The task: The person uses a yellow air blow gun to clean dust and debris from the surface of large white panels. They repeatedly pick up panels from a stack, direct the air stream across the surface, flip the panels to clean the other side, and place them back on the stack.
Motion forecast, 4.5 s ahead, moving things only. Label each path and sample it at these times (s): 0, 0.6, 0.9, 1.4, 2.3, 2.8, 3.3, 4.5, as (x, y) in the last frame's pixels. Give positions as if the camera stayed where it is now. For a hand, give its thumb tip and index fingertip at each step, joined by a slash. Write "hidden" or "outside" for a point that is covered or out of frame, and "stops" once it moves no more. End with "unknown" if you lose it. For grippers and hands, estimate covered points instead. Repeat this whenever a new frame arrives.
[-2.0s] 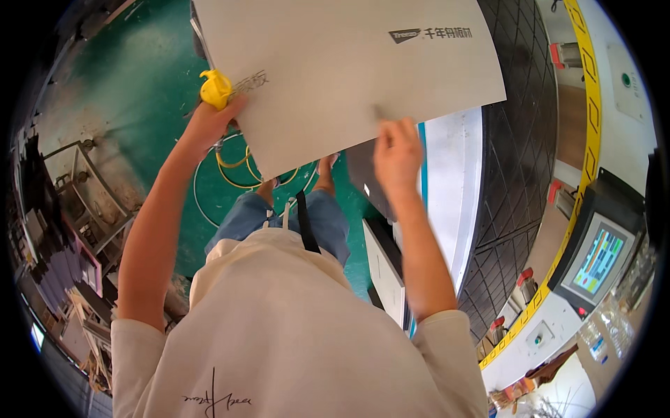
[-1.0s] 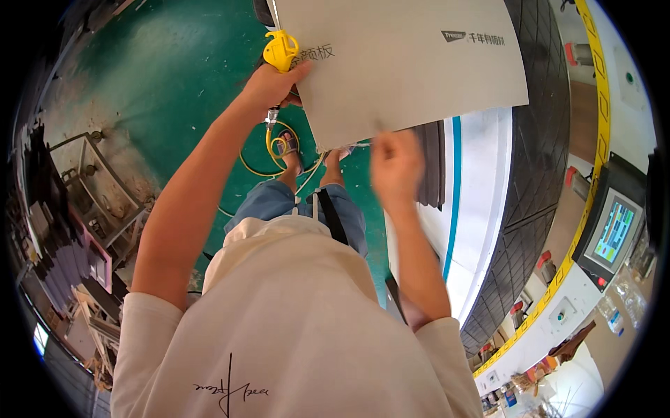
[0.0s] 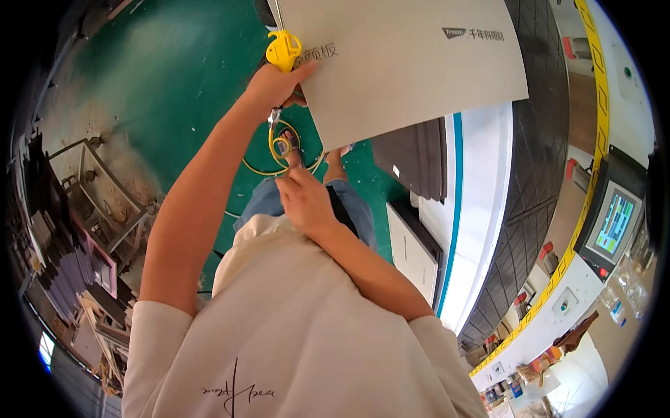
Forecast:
yellow air blow gun with hose: (283, 51) (268, 59) (237, 83) (136, 144) (225, 42) outside hidden outside
white panel with groove and drilled holes: (403, 61) (372, 34) (385, 17) (385, 17) (385, 17) (385, 17) (385, 17) (380, 23)
small metal scraper blade: (287, 172) (458, 89) (533, 100) (484, 93) (381, 122) (380, 29) (362, 26) (431, 143)
left hand: (319, 65)/(307, 78) (305, 69)/(294, 82) (264, 90)/(258, 99) (152, 141)/(148, 139) (210, 56)/(198, 48) outside unknown
right hand: (289, 183)/(288, 176) (462, 99)/(464, 102) (532, 100)/(532, 102) (483, 104)/(484, 105) (370, 119)/(375, 122) (375, 23)/(377, 27) (354, 25)/(352, 27) (426, 143)/(422, 141)

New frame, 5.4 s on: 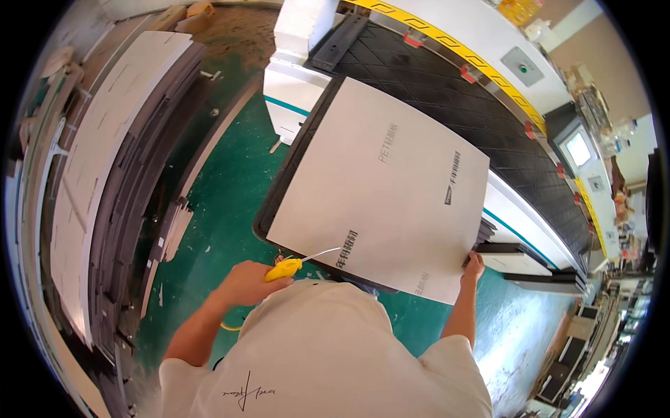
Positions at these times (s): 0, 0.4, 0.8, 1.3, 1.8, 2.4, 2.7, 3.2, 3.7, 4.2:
yellow air blow gun with hose: (283, 270) (195, 192) (241, 172) (72, 203) (211, 66) (250, 160) (247, 175) (184, 268) (211, 301) (215, 337)
white panel with groove and drilled holes: (385, 193) (377, 192) (376, 191) (332, 281) (407, 114) (352, 203) (355, 209) (350, 206) stops
small metal scraper blade: (468, 259) (439, 289) (421, 306) (504, 413) (530, 240) (452, 237) (467, 193) (466, 159) (392, 123) (298, 91)
left hand: (286, 279)/(262, 286) (208, 197)/(212, 208) (250, 187)/(248, 186) (99, 224)/(110, 194) (235, 67)/(237, 75) (262, 170)/(253, 180) (259, 188)/(252, 194) (202, 274)/(201, 272) (226, 306)/(226, 303) (229, 337)/(228, 336)
right hand: (472, 252)/(470, 252) (440, 285)/(438, 284) (424, 304)/(422, 302) (497, 415)/(495, 409) (535, 241)/(535, 231) (459, 225)/(456, 224) (464, 195)/(464, 200) (467, 160)/(467, 160) (329, 108)/(330, 109) (303, 93)/(304, 93)

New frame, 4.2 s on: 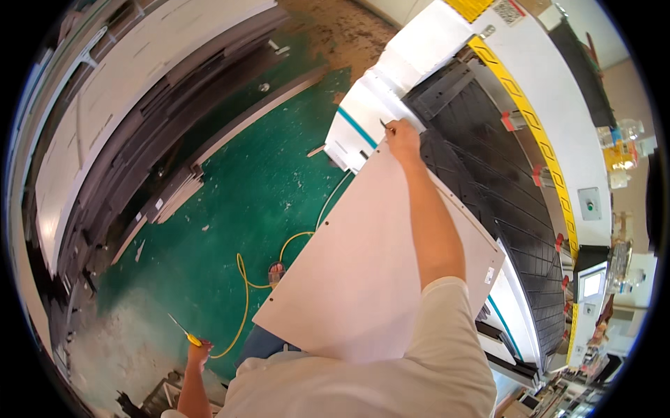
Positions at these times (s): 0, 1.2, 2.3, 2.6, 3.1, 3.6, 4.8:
yellow air blow gun with hose: (194, 340) (212, 332) (279, 412) (292, 415) (333, 409) (381, 389) (388, 383)
white panel with groove and drilled holes: (377, 261) (377, 261) (377, 261) (377, 261) (377, 261) (384, 273) (388, 277)
small metal scraper blade: (384, 125) hidden hidden hidden hidden (448, 326) (452, 327)
left hand: (209, 344)/(209, 342) (220, 339)/(214, 334) (292, 410)/(276, 405) (306, 412)/(291, 408) (346, 408)/(336, 404) (395, 382)/(389, 381) (404, 379)/(399, 380)
right hand: (389, 130)/(389, 130) (257, 329)/(255, 327) (274, 319)/(273, 318) (358, 359)/(353, 360) (440, 375)/(437, 375) (452, 328)/(454, 329) (456, 332)/(457, 332)

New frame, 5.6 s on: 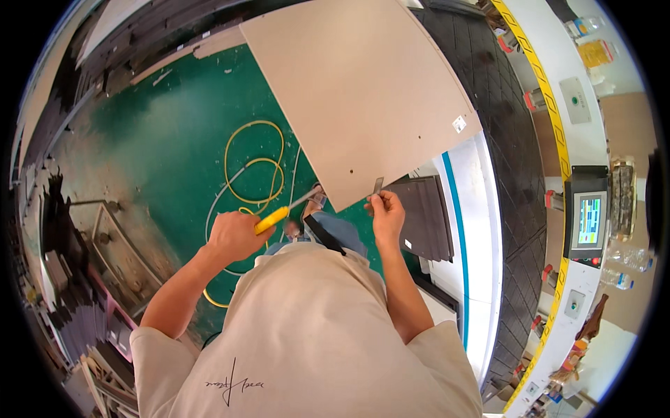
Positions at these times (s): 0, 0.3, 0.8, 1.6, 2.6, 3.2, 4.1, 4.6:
yellow air blow gun with hose: (272, 219) (289, 186) (319, 30) (440, 60) (418, 110) (347, 30) (284, 209) (226, 266)
white panel with groove and drilled holes: (356, 99) (356, 99) (356, 99) (356, 99) (356, 99) (356, 99) (356, 99) (373, 88)
small metal scraper blade: (377, 188) (385, 162) (379, 137) (472, 209) hidden hidden hidden hidden
left hand: (274, 232)/(255, 236) (283, 191)/(256, 192) (320, 51)/(295, 58) (430, 61)/(418, 62) (418, 106)/(391, 97) (346, 28)/(334, 46) (266, 82)/(294, 64) (295, 112)/(322, 114)
right hand: (375, 196)/(374, 196) (380, 166)/(380, 165) (375, 139)/(375, 140) (471, 204)/(468, 204) (596, 115)/(607, 118) (343, 40)/(343, 39) (262, 223)/(269, 213) (224, 285)/(221, 268)

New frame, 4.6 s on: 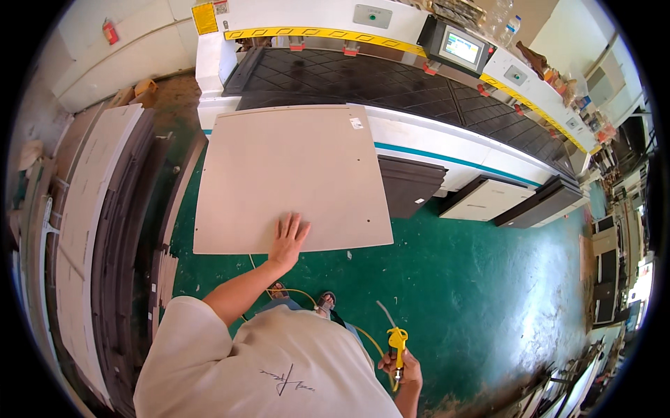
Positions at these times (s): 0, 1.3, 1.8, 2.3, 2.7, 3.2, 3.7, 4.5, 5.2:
yellow air blow gun with hose: (397, 342) (424, 148) (465, 195) (470, 295) (477, 303) (539, 284) (559, 260) (569, 237) (561, 223)
white panel with groove and drilled holes: (291, 176) (312, 105) (382, 129) (489, 181) (509, 272) (521, 255) (535, 245) (545, 229) (541, 226)
left hand: (294, 244)/(308, 224) (141, 99)/(126, 97) (265, 106)/(268, 96) (536, 185)/(541, 179) (573, 239)/(570, 237) (540, 243)/(539, 241) (548, 238)/(546, 238) (555, 228)/(553, 227) (549, 218)/(547, 218)
right hand: (412, 346)/(396, 347) (409, 135)/(409, 136) (461, 177)/(453, 175) (477, 291)/(476, 274) (484, 301)/(482, 290) (538, 278)/(535, 274) (557, 248)/(551, 251) (565, 230)/(560, 232) (557, 219)/(553, 220)

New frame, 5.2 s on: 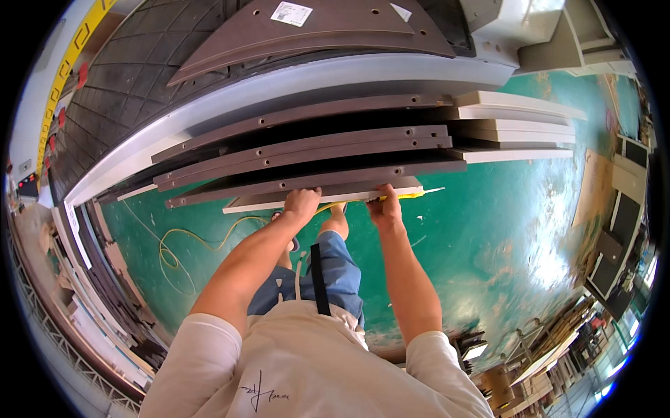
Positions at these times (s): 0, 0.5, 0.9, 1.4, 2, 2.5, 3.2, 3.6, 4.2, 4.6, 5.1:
yellow air blow gun with hose: (410, 194) (412, 175) (296, 211) (178, 228) (115, 275) (96, 284) (83, 285) (89, 286) (86, 271) (100, 281) (94, 280)
white panel with groove and drilled holes: (325, 194) (313, 160) (313, 160) hidden hidden hidden hidden hidden hidden hidden hidden
left hand: (313, 197)/(315, 189) (274, 233)/(277, 224) (221, 299)/(223, 294) (185, 304)/(186, 301) (192, 311)/(194, 310) (136, 309)/(138, 307) (135, 313)/(137, 311) (111, 312)/(112, 314) (112, 311)/(114, 313) (108, 305)/(109, 304) (107, 303)/(111, 301)
right hand: (381, 184)/(380, 180) (393, 165)/(388, 160) (284, 224)/(288, 211) (190, 243)/(192, 236) (118, 276)/(120, 275) (95, 285)/(98, 285) (85, 286)/(87, 285) (92, 288)/(92, 287) (90, 275)/(89, 272) (102, 285)/(103, 284) (96, 285)/(98, 283)

